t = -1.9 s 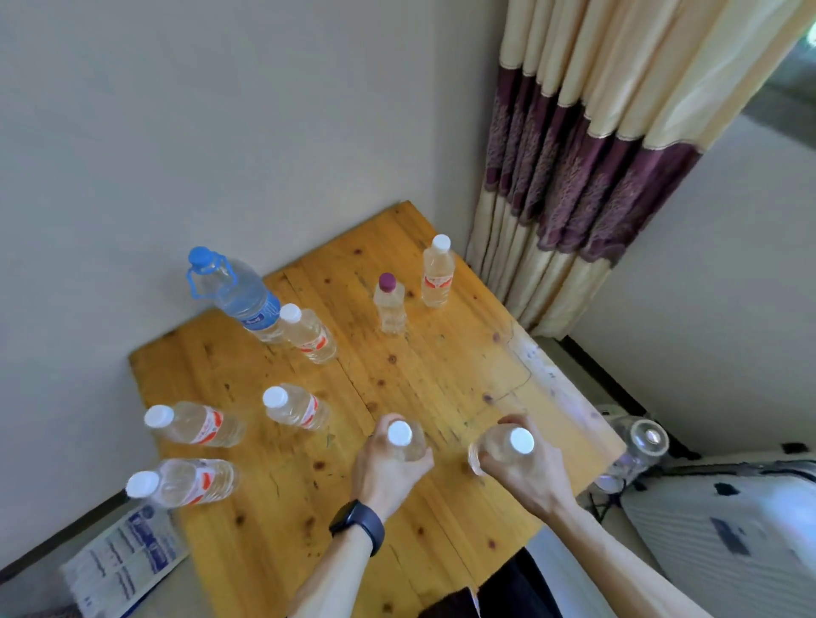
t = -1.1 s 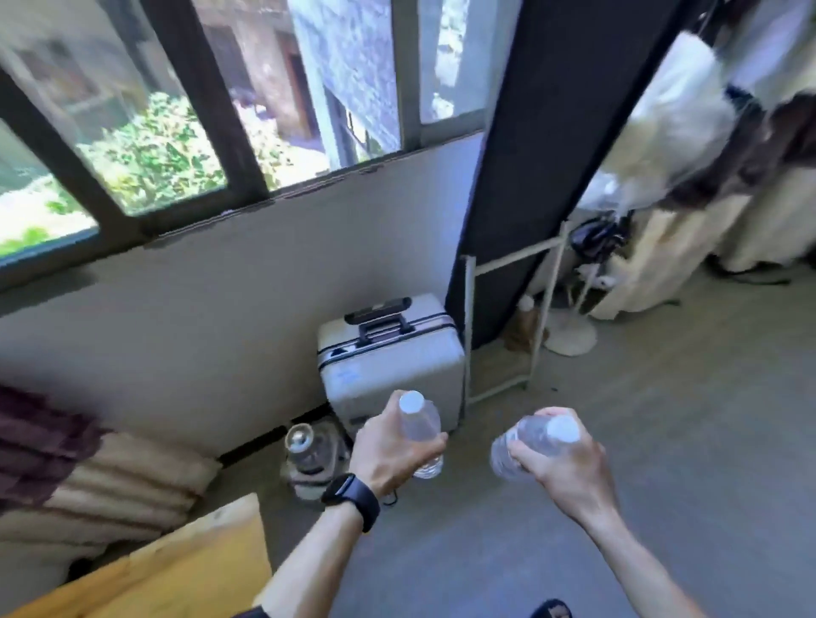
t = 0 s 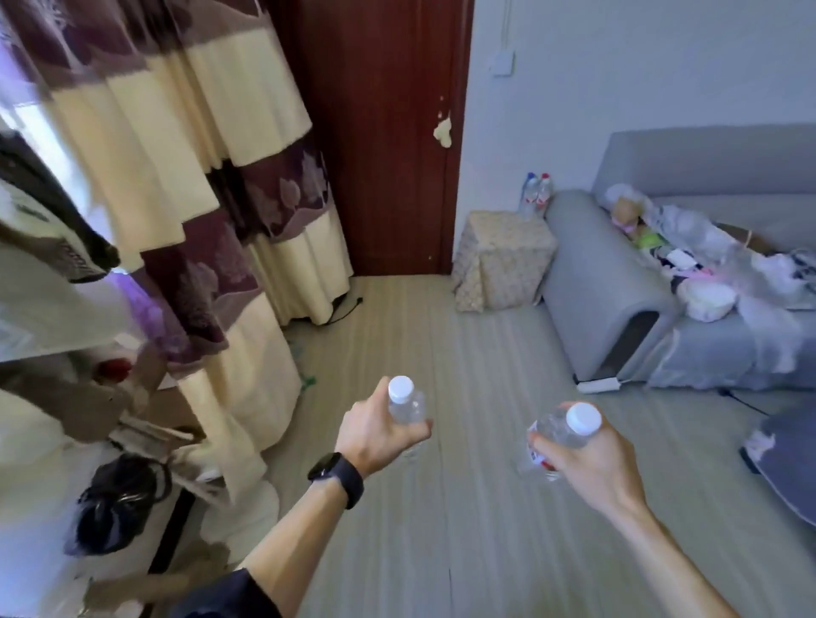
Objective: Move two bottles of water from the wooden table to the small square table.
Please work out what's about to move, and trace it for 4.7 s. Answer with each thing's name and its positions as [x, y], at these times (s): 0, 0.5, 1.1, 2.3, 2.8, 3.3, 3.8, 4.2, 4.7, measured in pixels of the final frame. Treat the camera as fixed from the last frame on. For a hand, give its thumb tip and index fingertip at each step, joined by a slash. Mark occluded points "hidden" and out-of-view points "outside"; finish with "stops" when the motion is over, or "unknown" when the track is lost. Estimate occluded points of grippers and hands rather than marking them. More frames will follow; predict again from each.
clear water bottle with white cap: [407, 414] [477, 266] [494, 192] [529, 175] [533, 190] stops
clear water bottle with white cap and red label: [558, 440] [585, 283] [567, 200] [570, 177] [554, 193] [546, 195] stops
left hand: [430, 422]/[402, 404] [491, 270]/[473, 264] [504, 194]/[492, 191] [538, 175]/[523, 179] [541, 192]/[527, 193] stops
right hand: [529, 438]/[553, 424] [573, 277]/[589, 282] [558, 194]/[568, 202] [563, 175]/[570, 176] [548, 188]/[555, 194] [542, 191]/[548, 194] stops

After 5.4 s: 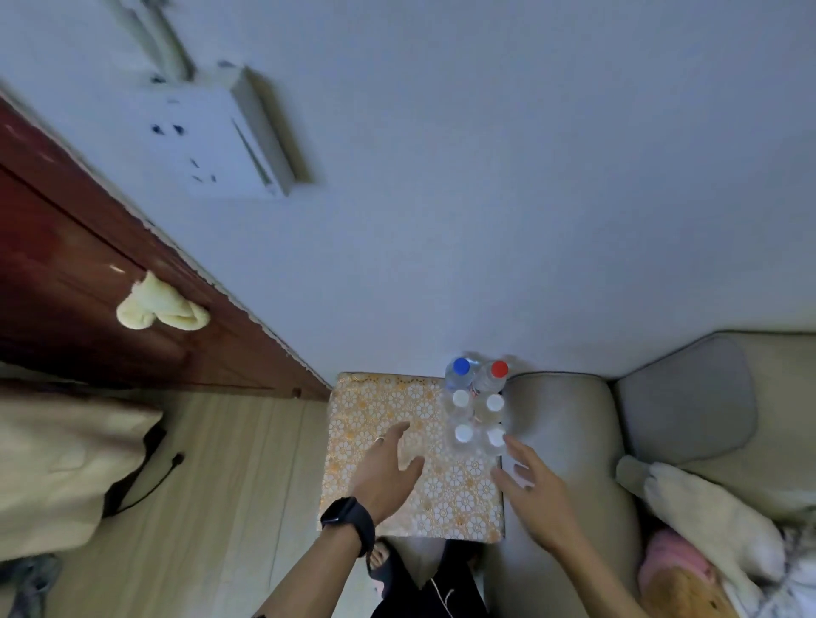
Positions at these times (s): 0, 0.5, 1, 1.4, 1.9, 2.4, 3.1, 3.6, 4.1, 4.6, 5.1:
left hand: [422, 454]/[407, 419] [213, 526]/[197, 495] outside unknown
right hand: [490, 470]/[499, 435] [298, 504]/[293, 467] outside unknown

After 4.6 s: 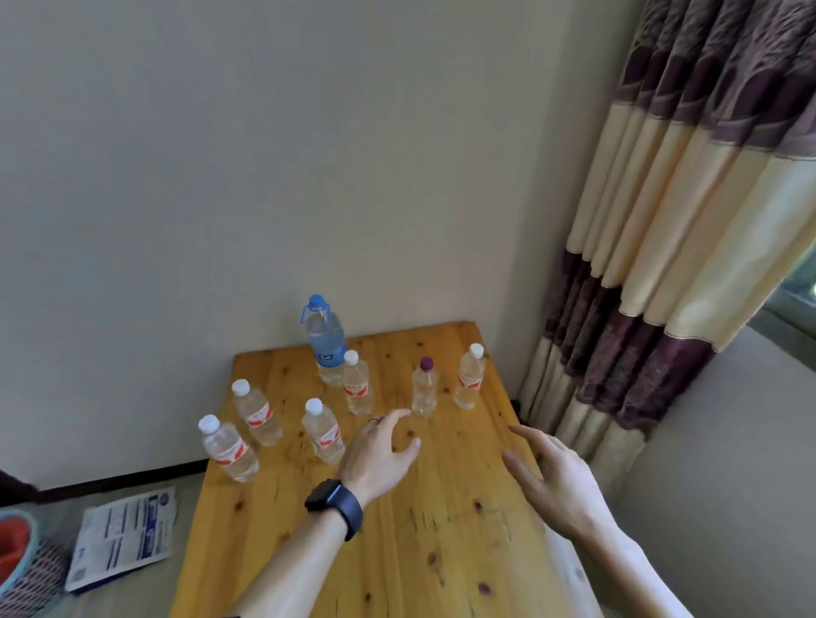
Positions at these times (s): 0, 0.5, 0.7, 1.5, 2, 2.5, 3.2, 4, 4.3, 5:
small clear bottle with purple cap: [425, 387] [425, 387] [425, 384] [408, 470] [408, 479] [410, 475] [576, 569] hidden hidden hidden
clear water bottle with white cap and red label: [469, 377] [469, 377] [472, 375] [476, 464] [473, 470] [475, 475] outside hidden hidden hidden
left hand: [419, 435]/[410, 407] [436, 379]/[412, 358] [444, 384]/[417, 356] [406, 475]/[423, 444] [429, 484]/[414, 438] [431, 475]/[417, 451] [600, 605]/[602, 558] unknown
right hand: [504, 451]/[510, 424] [480, 369]/[501, 355] [464, 364]/[491, 346] [465, 445]/[482, 430] [451, 459]/[478, 425] [459, 470]/[476, 441] outside unknown

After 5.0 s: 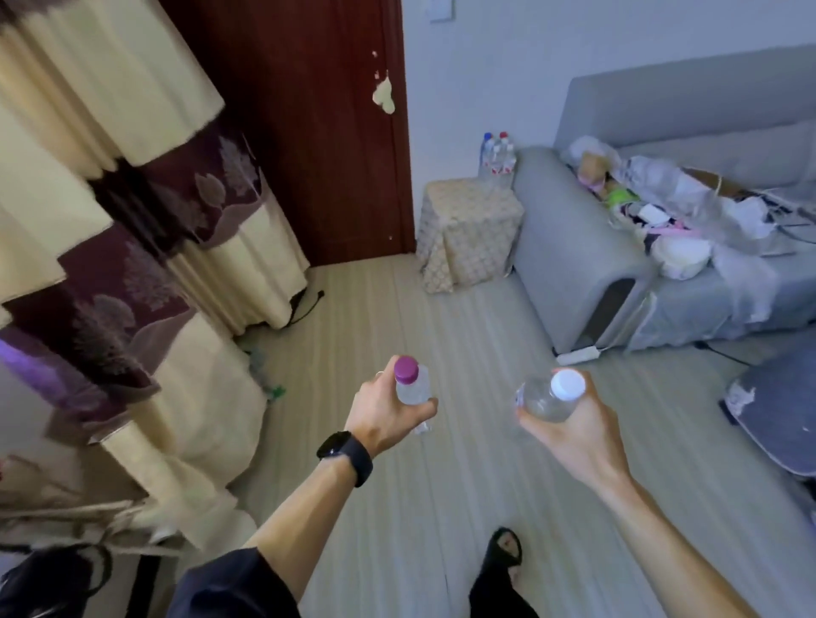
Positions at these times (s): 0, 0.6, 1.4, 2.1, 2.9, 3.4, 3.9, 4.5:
small clear bottle with purple cap: [413, 391] [455, 222] [479, 138] [495, 150] [499, 172] [498, 175] [497, 175] [499, 151]
clear water bottle with white cap and red label: [546, 399] [545, 211] [535, 132] [526, 141] [513, 163] [511, 163] [511, 162] [512, 142]
left hand: [434, 400]/[416, 377] [471, 219]/[456, 210] [489, 138]/[481, 133] [503, 148]/[493, 149] [504, 172]/[493, 170] [500, 175]/[492, 174] [498, 176]/[490, 174] [495, 154]/[489, 154]
right hand: [515, 411]/[548, 386] [526, 219]/[547, 208] [525, 134]/[538, 127] [520, 137]/[528, 141] [506, 164]/[512, 163] [507, 163]/[511, 162] [506, 162]/[510, 161] [514, 143]/[516, 142]

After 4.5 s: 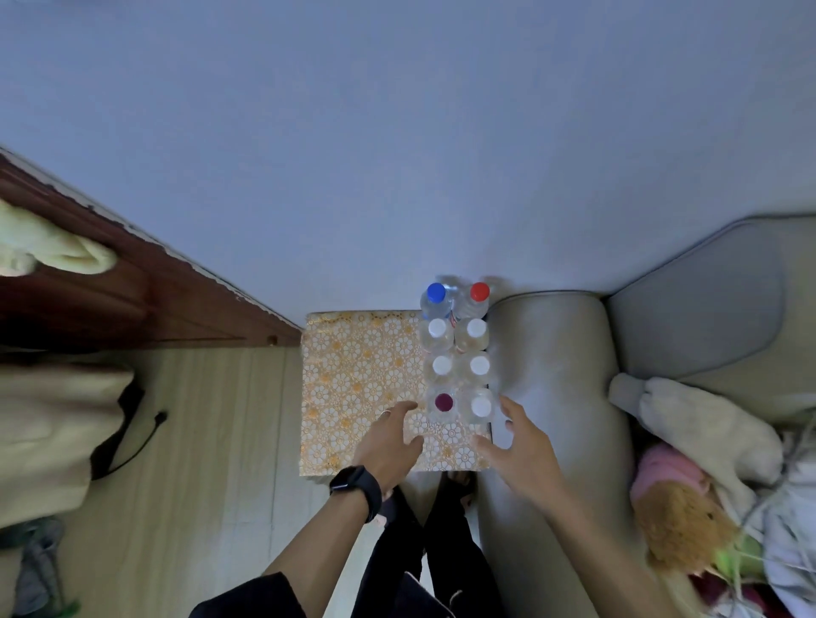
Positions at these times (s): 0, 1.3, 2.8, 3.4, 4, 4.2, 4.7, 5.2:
left hand: [421, 433]/[415, 400] outside unknown
right hand: [475, 436]/[494, 397] outside unknown

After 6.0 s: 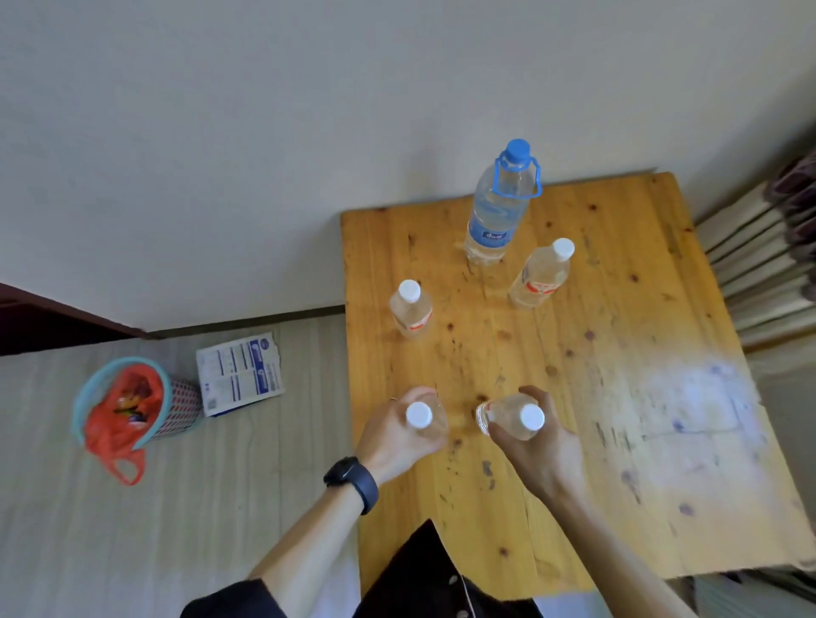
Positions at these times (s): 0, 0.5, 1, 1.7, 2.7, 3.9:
clear water bottle with white cap and red label: [423, 417] [434, 454] [442, 446] outside hidden hidden
clear water bottle with white cap and red label: [509, 417] [505, 459] [521, 466] outside hidden hidden
left hand: [451, 436]/[439, 400] [477, 487]/[424, 400] [481, 468]/[458, 433] outside unknown
right hand: [492, 419]/[523, 391] [478, 474]/[528, 411] [507, 482]/[532, 450] outside unknown

